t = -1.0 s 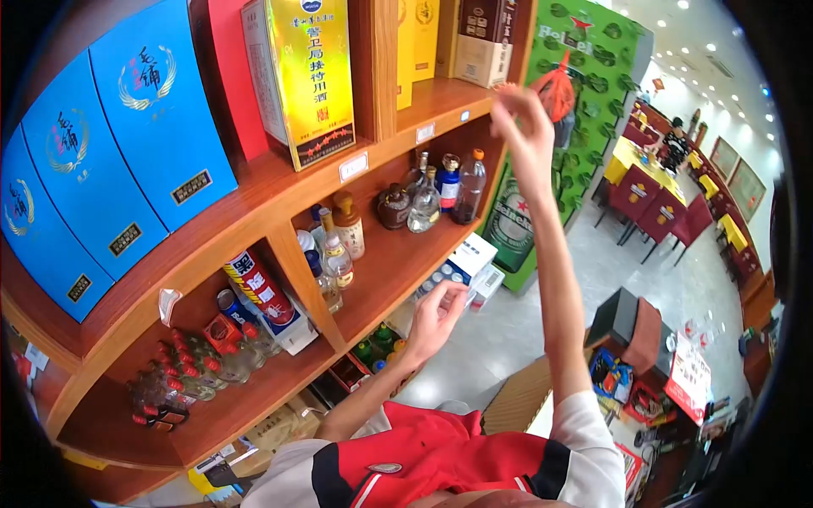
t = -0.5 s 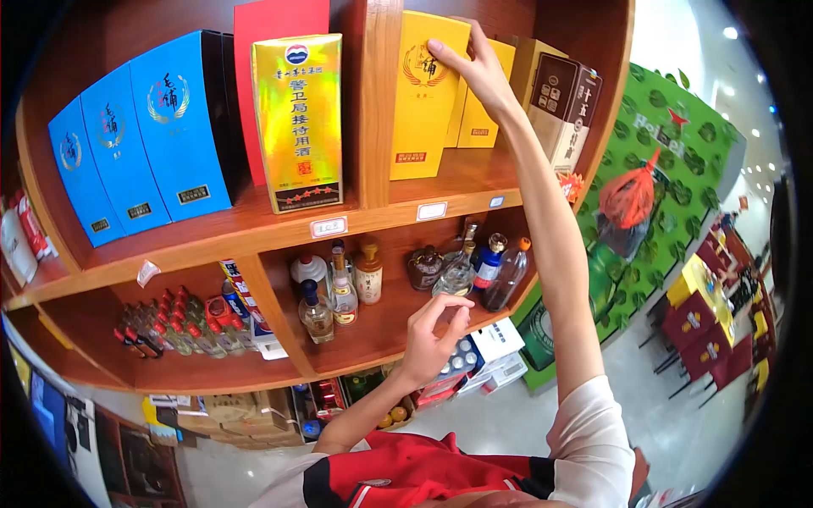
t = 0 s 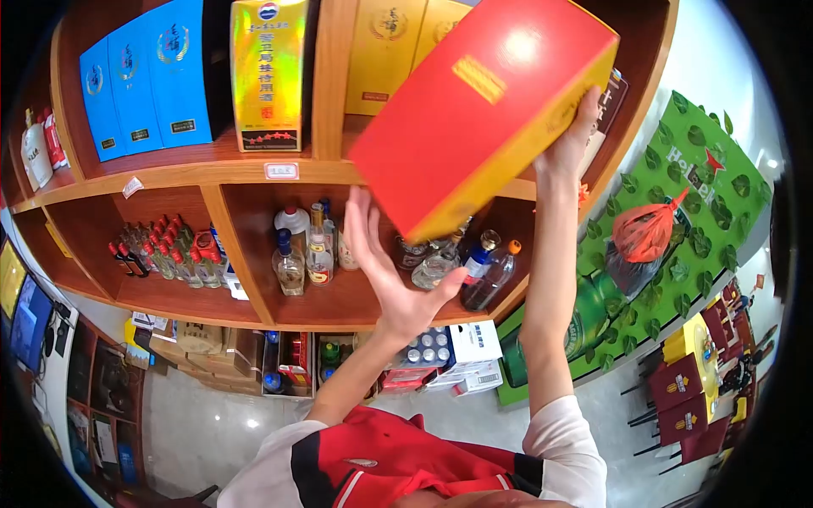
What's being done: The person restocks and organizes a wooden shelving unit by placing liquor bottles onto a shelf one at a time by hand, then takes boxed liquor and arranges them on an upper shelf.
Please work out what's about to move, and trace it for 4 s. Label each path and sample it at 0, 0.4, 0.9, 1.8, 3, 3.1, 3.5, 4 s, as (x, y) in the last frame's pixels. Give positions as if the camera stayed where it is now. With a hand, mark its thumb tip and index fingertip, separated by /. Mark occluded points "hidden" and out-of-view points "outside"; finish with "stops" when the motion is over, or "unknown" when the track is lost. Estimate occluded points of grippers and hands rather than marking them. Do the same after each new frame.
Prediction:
yellow and red liquor box: (489, 114) (508, 204) (354, 256) (107, 393) (67, 263) (63, 261) (56, 249) (54, 246)
left hand: (466, 271)/(357, 207) (436, 307)/(401, 244) (289, 339)/(324, 300) (110, 434)/(115, 420) (78, 287)/(61, 284) (74, 284)/(58, 282) (63, 267)/(51, 267) (63, 266)/(51, 266)
right hand: (587, 87)/(549, 58) (646, 188)/(580, 132) (489, 311)/(480, 191) (83, 385)/(80, 344) (54, 270)/(52, 243) (51, 268)/(48, 242) (45, 253)/(44, 231) (43, 256)/(44, 232)

